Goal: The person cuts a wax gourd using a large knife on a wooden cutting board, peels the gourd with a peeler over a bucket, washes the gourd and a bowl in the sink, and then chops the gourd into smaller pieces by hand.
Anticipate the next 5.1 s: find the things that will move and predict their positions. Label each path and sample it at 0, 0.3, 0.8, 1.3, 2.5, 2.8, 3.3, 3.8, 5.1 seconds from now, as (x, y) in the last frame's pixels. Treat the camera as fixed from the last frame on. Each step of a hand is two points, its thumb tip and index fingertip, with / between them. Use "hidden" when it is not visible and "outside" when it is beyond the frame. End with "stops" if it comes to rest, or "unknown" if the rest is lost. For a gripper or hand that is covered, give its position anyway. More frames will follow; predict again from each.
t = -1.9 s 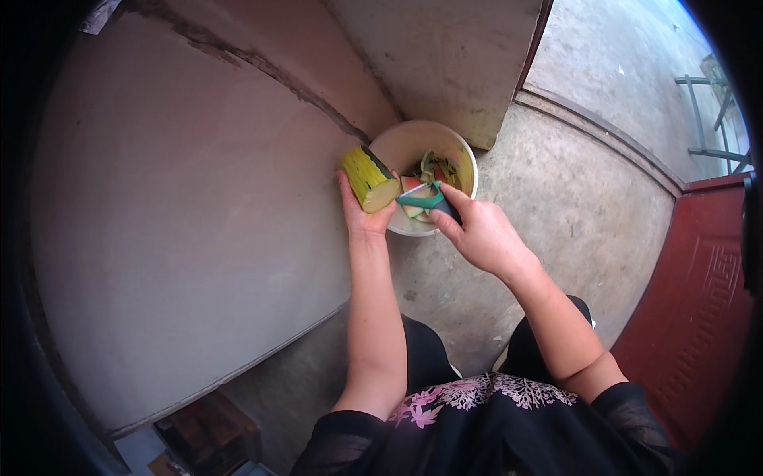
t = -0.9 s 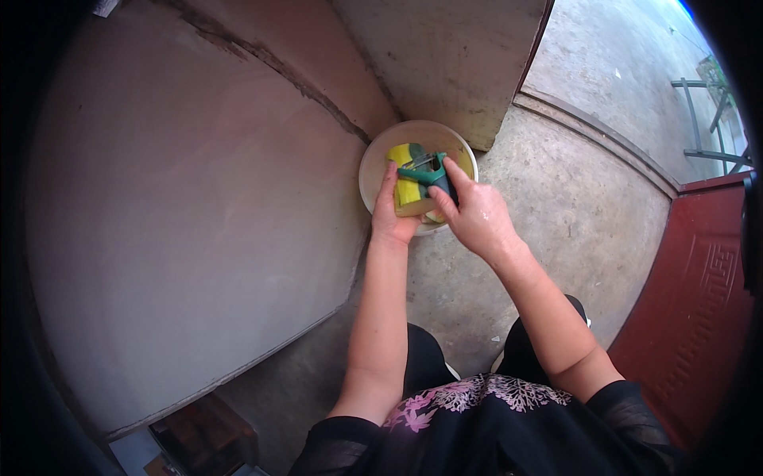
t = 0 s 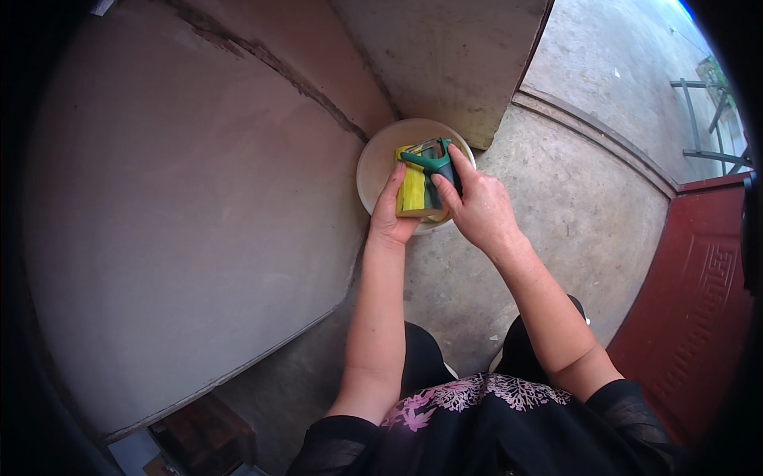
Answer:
wax gourd piece: (418, 182) (416, 180) (369, 179) (420, 175) (397, 170) (384, 172) (425, 176) (421, 175) (431, 176)
green peeler: (436, 163) (429, 170) (416, 212) (446, 158) (421, 197) (433, 191) (448, 158) (438, 168) (448, 157)
left hand: (397, 163)/(416, 156) (393, 164)/(409, 155) (345, 168)/(368, 158) (392, 156)/(416, 152) (379, 160)/(399, 155) (359, 162)/(382, 155) (403, 159)/(423, 154) (399, 161)/(417, 155) (412, 161)/(426, 155)
right hand: (438, 181)/(456, 149) (433, 187)/(450, 154) (424, 228)/(436, 196) (447, 173)/(464, 147) (427, 214)/(439, 183) (439, 207)/(455, 177) (449, 171)/(465, 146) (440, 185)/(456, 155) (449, 172)/(467, 146)

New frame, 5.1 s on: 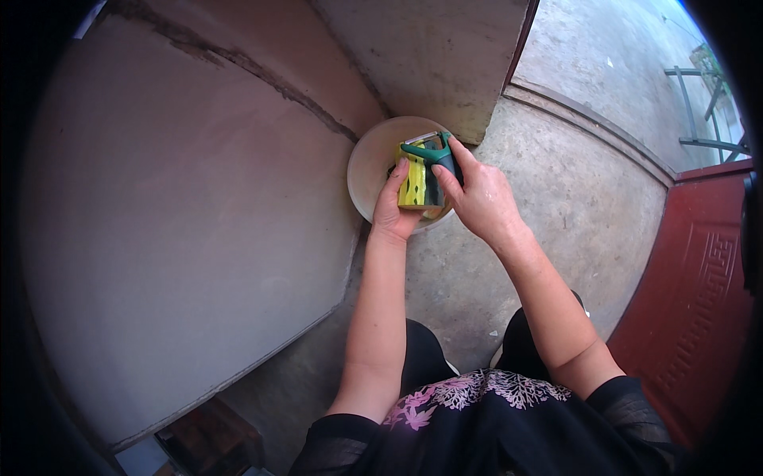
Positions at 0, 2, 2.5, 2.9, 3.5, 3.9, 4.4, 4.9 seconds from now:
wax gourd piece: (421, 175) (419, 179) (410, 176) (386, 174) (420, 175) (420, 176) (369, 177) (396, 171)
green peeler: (438, 155) (436, 155) (423, 173) (418, 208) (436, 157) (434, 160) (413, 219) (420, 174)
left hand: (400, 161)/(416, 153) (397, 162)/(414, 153) (384, 163)/(408, 155) (359, 166)/(383, 157) (391, 159)/(415, 151) (395, 161)/(416, 151) (343, 168)/(366, 156) (378, 158)/(394, 150)
right hand: (439, 170)/(457, 142) (440, 169)/(456, 144) (426, 192)/(444, 160) (423, 223)/(435, 191) (440, 173)/(457, 146) (437, 176)/(453, 149) (422, 228)/(434, 196) (424, 191)/(440, 162)

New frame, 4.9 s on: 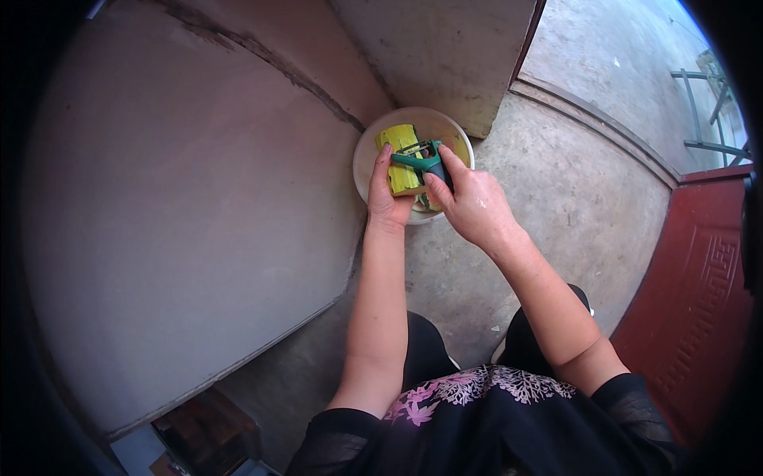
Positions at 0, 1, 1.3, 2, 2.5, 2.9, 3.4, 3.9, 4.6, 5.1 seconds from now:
wax gourd piece: (403, 161) (391, 155) (382, 160) (358, 161) (396, 162) (395, 165) (378, 163) (418, 167) (427, 168) (398, 163)
green peeler: (427, 163) (428, 176) (426, 198) (411, 213) (419, 190) (427, 193) (429, 189) (445, 150) (440, 151) (429, 181)
left hand: (385, 147)/(401, 140) (369, 146)/(391, 137) (358, 150)/(380, 142) (336, 153)/(360, 142) (379, 149)/(396, 143) (382, 151)/(400, 146) (350, 156)/(373, 145) (391, 151)/(417, 143) (403, 149)/(424, 142) (379, 148)/(399, 144)
right hand: (431, 180)/(447, 152) (434, 192)/(448, 162) (433, 209)/(446, 179) (424, 225)/(433, 190) (431, 207)/(436, 163) (440, 210)/(446, 171) (436, 205)/(446, 175) (447, 166)/(461, 139) (443, 171)/(460, 135) (437, 199)/(450, 164)

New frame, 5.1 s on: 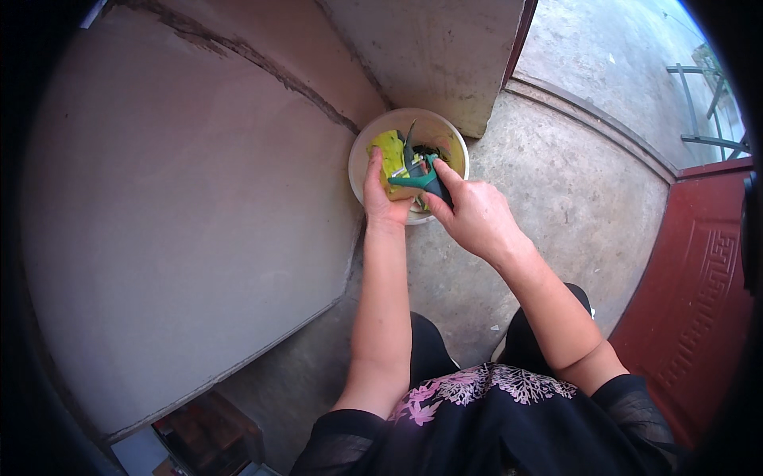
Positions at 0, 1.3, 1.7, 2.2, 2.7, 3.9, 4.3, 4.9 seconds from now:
wax gourd piece: (393, 164) (408, 170) (414, 170) (386, 167) (391, 163) (379, 166) (389, 163) (412, 168)
green peeler: (423, 181) (432, 147) (434, 150) (414, 189) (429, 157) (412, 190) (426, 155) (429, 149)
left hand: (374, 149)/(394, 145) (385, 149)/(406, 143) (392, 150)/(411, 144) (362, 152)/(387, 147) (358, 150)/(389, 141) (353, 153)/(379, 145) (355, 151)/(385, 140) (380, 151)/(410, 141)
right hand: (432, 199)/(444, 164) (435, 164)/(450, 134) (436, 168)/(452, 140) (422, 206)/(434, 174) (432, 175)/(448, 146) (420, 207)/(432, 175) (431, 173)/(445, 146) (430, 168)/(447, 139)

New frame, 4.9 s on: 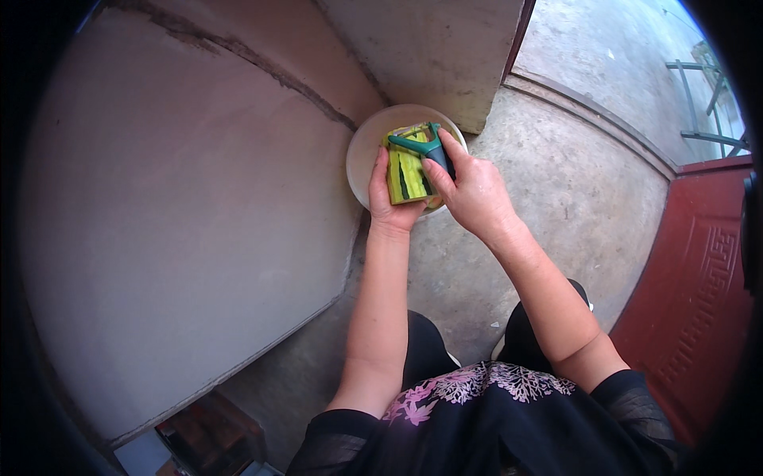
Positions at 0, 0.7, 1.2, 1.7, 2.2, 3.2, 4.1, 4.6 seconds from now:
wax gourd piece: (410, 165) (370, 163) (398, 160) (382, 165) (370, 215) hidden hidden hidden
green peeler: (427, 146) (423, 176) (418, 165) (408, 190) (423, 155) hidden hidden hidden
left hand: (378, 149)/(408, 138) (340, 153)/(365, 141) (372, 144)/(393, 137) (349, 155)/(374, 145) (335, 206)/(359, 193) unknown
right hand: (429, 166)/(445, 136) (428, 194)/(440, 164) (424, 182)/(439, 147) (421, 210)/(433, 172) (436, 176)/(426, 186) unknown

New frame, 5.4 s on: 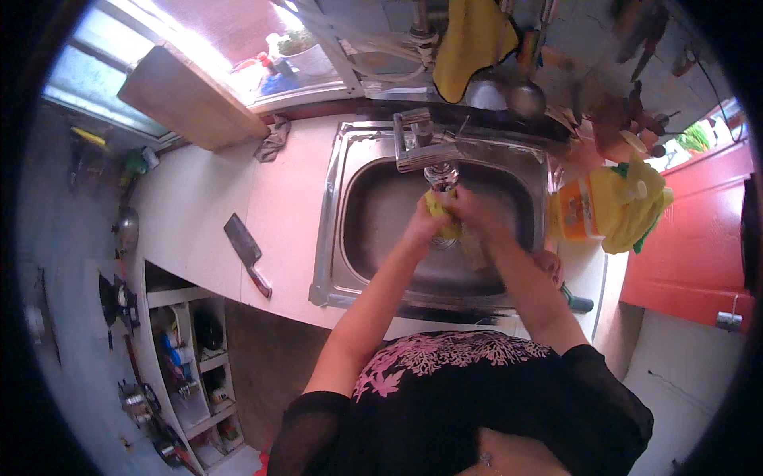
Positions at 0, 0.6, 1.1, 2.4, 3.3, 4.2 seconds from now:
wax gourd piece: (442, 211) (442, 215) (438, 215) (434, 224) (432, 216) (441, 231)
left hand: (448, 216)/(440, 197) (445, 221)/(451, 212) (439, 223)/(448, 214) (442, 224)/(449, 219) (441, 218)/(439, 209) (284, 264)/(264, 252)
right hand: (438, 188)/(443, 184) (443, 194)/(445, 183) (434, 194)/(425, 185) (427, 191)/(429, 196) (445, 205)/(444, 195) (427, 232)/(440, 227)

